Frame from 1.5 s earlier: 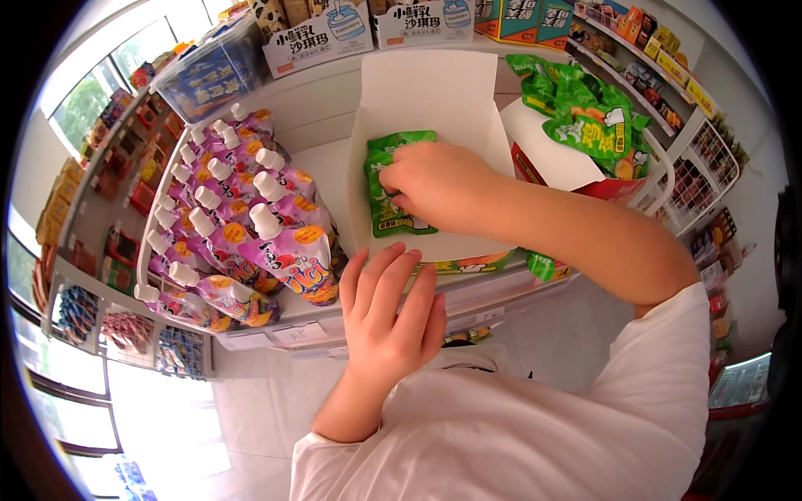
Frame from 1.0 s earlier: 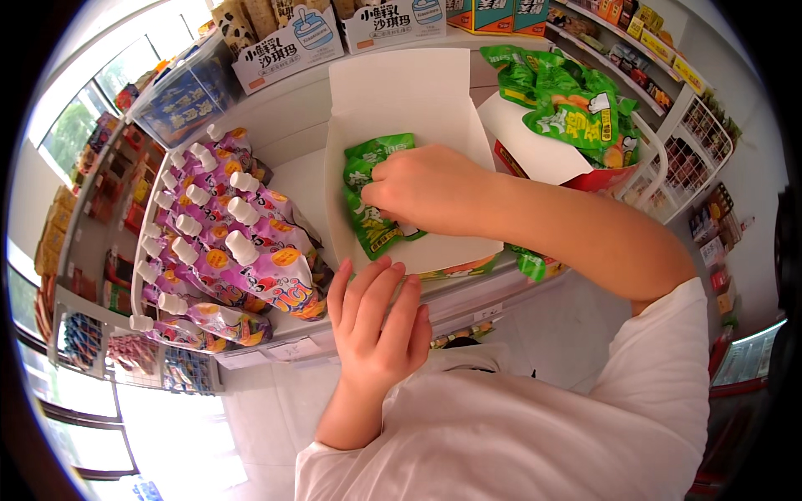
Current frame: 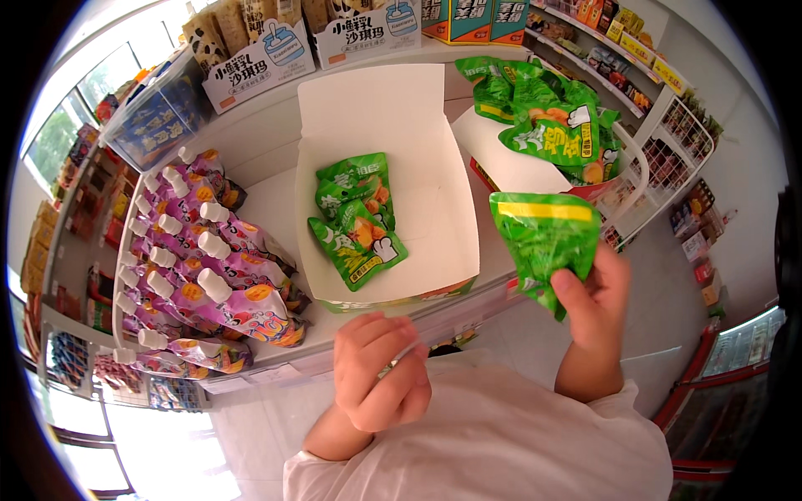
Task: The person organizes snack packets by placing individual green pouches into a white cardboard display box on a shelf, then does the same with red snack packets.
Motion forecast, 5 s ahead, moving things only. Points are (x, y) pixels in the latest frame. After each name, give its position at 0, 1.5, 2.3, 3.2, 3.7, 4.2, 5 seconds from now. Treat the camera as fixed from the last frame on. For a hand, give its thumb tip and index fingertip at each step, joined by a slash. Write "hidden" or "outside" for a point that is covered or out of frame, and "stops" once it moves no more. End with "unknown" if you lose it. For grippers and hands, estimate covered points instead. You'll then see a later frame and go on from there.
green snack pouch: (546, 244) (351, 255) (352, 257) (377, 266) (377, 266) (377, 266) hidden
green snack pouch: (555, 135) (555, 135) (555, 135) (557, 142) (530, 151) (515, 98) (350, 272)
left hand: (419, 366)/(420, 346) (384, 332)/(373, 301) (385, 331)/(373, 310) (371, 262)/(374, 235) (346, 268)/(340, 254) (339, 292)/(347, 245) (385, 362)/(387, 344)
right hand: (556, 269)/(547, 238) (379, 264)/(355, 231) (387, 255)/(368, 232) (570, 128)/(544, 101) (546, 131)/(514, 120) (541, 110)/(572, 76) (411, 283)/(405, 266)

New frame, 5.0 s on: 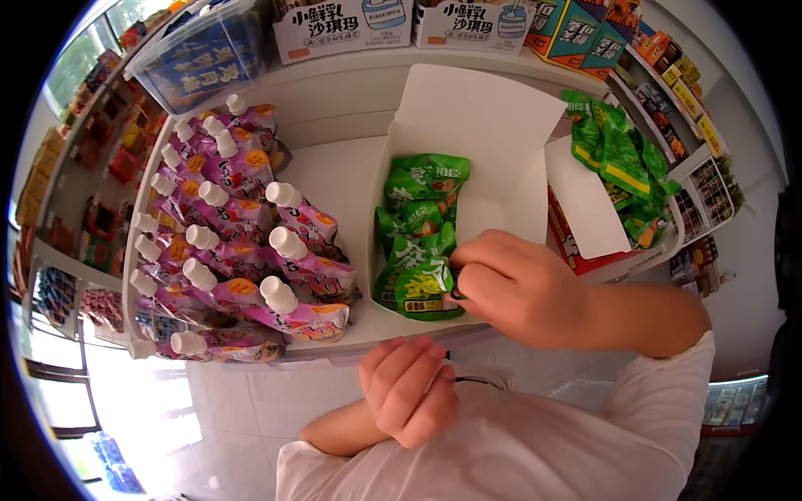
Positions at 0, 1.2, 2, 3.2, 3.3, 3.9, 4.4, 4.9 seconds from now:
green snack pouch: (417, 278) (415, 272) (429, 267) stops
green snack pouch: (623, 157) (623, 157) (623, 157) (645, 133) (658, 168) (565, 338) (515, 160) (454, 185)
left hand: (434, 370)/(447, 358) (454, 319)/(459, 314) (446, 323)/(451, 309) (450, 343)/(458, 315) (497, 349)/(500, 313) (505, 348)/(516, 336) (486, 344)/(486, 332) (500, 326)/(516, 316)
right hand: (472, 298)/(477, 286) (460, 273)/(429, 235) (551, 295)/(535, 199) (672, 130)/(676, 121) (683, 146)/(684, 150) (537, 365)/(534, 303) (541, 188)/(516, 154) (476, 182)/(468, 165)

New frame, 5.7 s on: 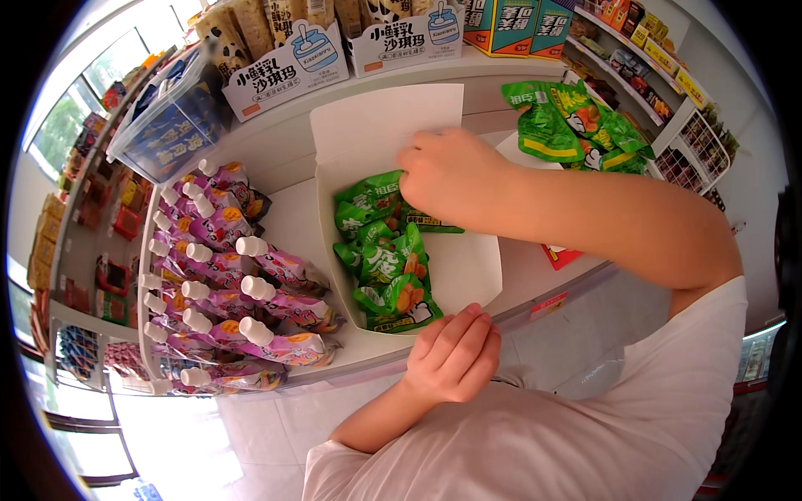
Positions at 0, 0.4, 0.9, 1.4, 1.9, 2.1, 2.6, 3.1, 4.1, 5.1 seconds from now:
green snack pouch: (432, 218) (434, 222) (435, 213) (446, 181) (482, 316) (476, 313) (456, 316) (487, 308) (427, 193) (426, 185)
left hand: (481, 335)/(490, 330) (482, 336)/(490, 333) (480, 337)/(489, 334) (479, 343)/(487, 339) (495, 342)/(482, 288) (494, 327)/(470, 288) (485, 310)/(448, 290) (484, 328)/(444, 290) (473, 363)/(473, 350) (452, 319)/(457, 314)
right hand: (441, 195)/(434, 187) (449, 205)/(437, 190) (445, 210)/(442, 194) (471, 190)/(458, 171) (525, 310)/(510, 289) (523, 295)/(519, 276) (520, 297)/(530, 294) (510, 329)/(496, 251) (463, 174)/(453, 167) (446, 165)/(442, 162)

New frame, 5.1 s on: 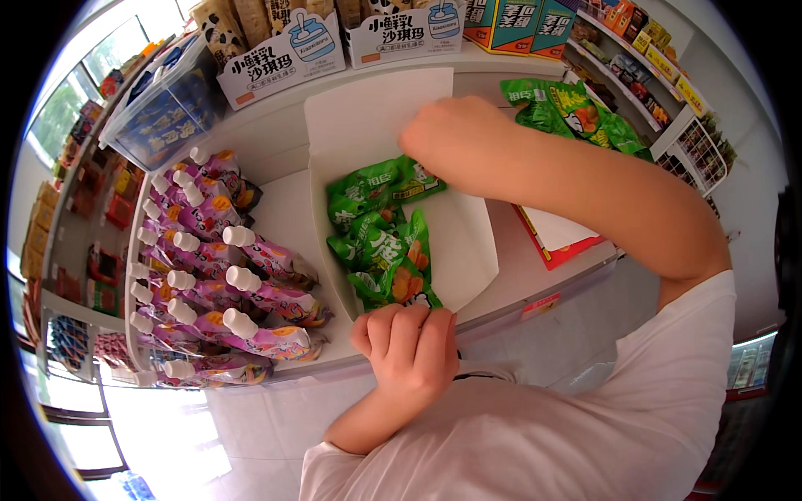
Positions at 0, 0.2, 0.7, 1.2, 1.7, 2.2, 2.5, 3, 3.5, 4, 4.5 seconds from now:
green snack pouch: (420, 179) (406, 197) (402, 215) (414, 211) (428, 199) (426, 190) stops
green snack pouch: (539, 106) (539, 106) (539, 106) (539, 106) (539, 106) (532, 122) (522, 124) (541, 230) (470, 267) (446, 162) (430, 205)
left hand: (443, 317)/(447, 311) (439, 329)/(443, 326) (439, 334)/(441, 330) (435, 335)/(437, 335) (428, 335)/(433, 324) (434, 361)/(440, 350) (463, 358)/(476, 355) (512, 245)/(521, 222) (452, 317)/(460, 277) (485, 362)/(501, 315) (439, 351)/(437, 328)
right hand: (441, 160)/(437, 157) (433, 174)/(429, 167) (427, 196)/(423, 195) (416, 185)/(414, 184) (472, 176)/(464, 172) (565, 134)/(546, 97) (526, 128)/(498, 80) (541, 216)/(521, 165) (524, 313)/(488, 259) (464, 193)/(449, 144) (451, 215)/(434, 182)

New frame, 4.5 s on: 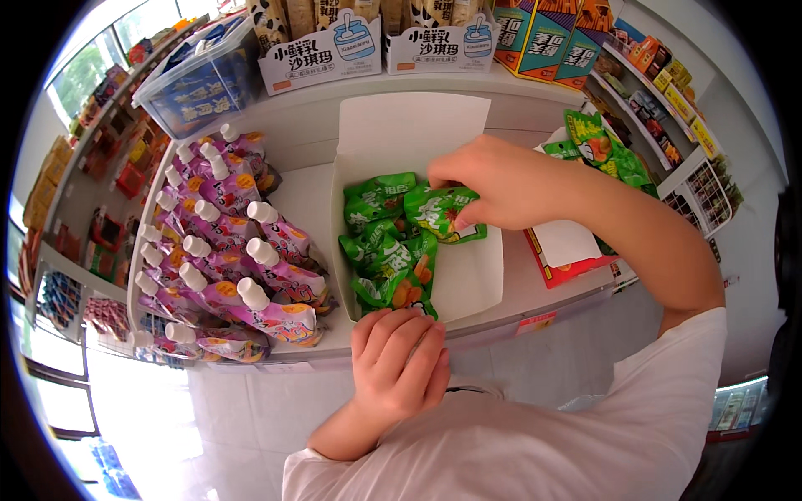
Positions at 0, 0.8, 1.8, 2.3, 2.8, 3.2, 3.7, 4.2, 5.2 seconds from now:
green snack pouch: (445, 212) (426, 218) (415, 235) (442, 221) stops
green snack pouch: (646, 204) (646, 204) (646, 204) (635, 201) (628, 198) (658, 182) (490, 296) (540, 343) (447, 235)
left hand: (437, 351)/(438, 328) (433, 348)/(437, 330) (473, 305)/(430, 266) (468, 349)/(449, 317) (449, 356)/(452, 343) (466, 362)/(472, 346) (492, 347)/(501, 304) (446, 369)/(442, 346) (460, 314)/(438, 281)
right hand: (464, 223)/(451, 191) (462, 223)/(460, 221) (437, 216)/(436, 216) (573, 164)/(572, 151) (614, 206)/(617, 194) (648, 141)/(655, 146) (508, 383)/(519, 376) (548, 320)/(549, 308) (460, 218)/(458, 215)

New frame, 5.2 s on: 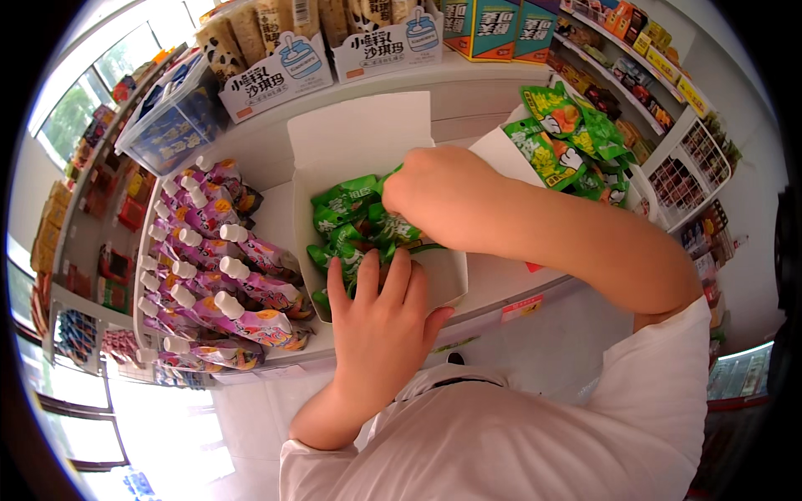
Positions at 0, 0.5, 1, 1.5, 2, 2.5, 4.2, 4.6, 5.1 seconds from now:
green snack pouch: (403, 230) (390, 253) (405, 243) (385, 232) (406, 238) (402, 224) (408, 238) stops
left hand: (438, 306)/(410, 275) (431, 315)/(415, 278) (483, 318)/(450, 277) (475, 302)/(453, 256) (472, 299)/(449, 264) (369, 303)/(350, 287) (430, 354)/(418, 329) (473, 328)/(474, 308) (489, 325)/(494, 312)
right hand: (425, 211)/(423, 208) (412, 233)/(410, 229) (420, 217)/(423, 216) (425, 237)/(425, 236) (431, 218)/(431, 217) (436, 273)/(430, 264) (562, 140)/(542, 124) (585, 176)/(568, 157) (554, 179)/(543, 163)

